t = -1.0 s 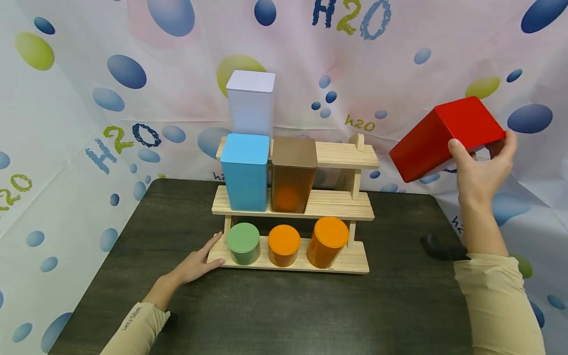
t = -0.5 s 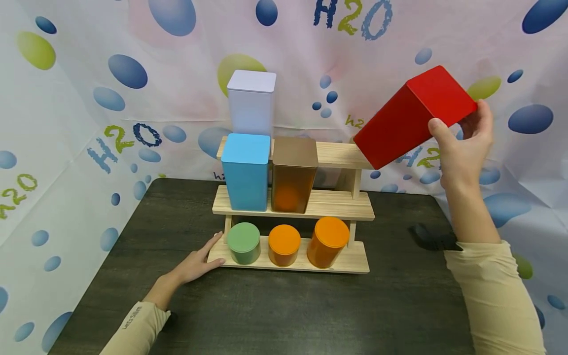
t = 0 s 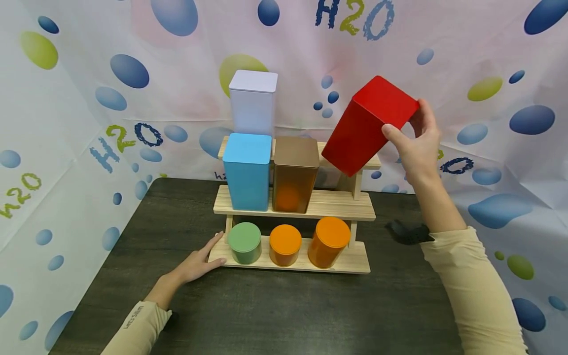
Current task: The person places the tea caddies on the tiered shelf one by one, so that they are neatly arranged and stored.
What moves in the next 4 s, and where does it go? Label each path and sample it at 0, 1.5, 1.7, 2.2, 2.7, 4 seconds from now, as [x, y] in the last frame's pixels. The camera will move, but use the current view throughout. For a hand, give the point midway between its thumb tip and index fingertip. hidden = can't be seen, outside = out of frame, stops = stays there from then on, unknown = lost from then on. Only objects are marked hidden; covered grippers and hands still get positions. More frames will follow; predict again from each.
red rectangular tea caddy: [368, 125] [342, 124] [341, 122] [329, 119] [310, 114] [296, 111]
right hand: [397, 108] [364, 96] [361, 96] [349, 94] [329, 92] [314, 91]

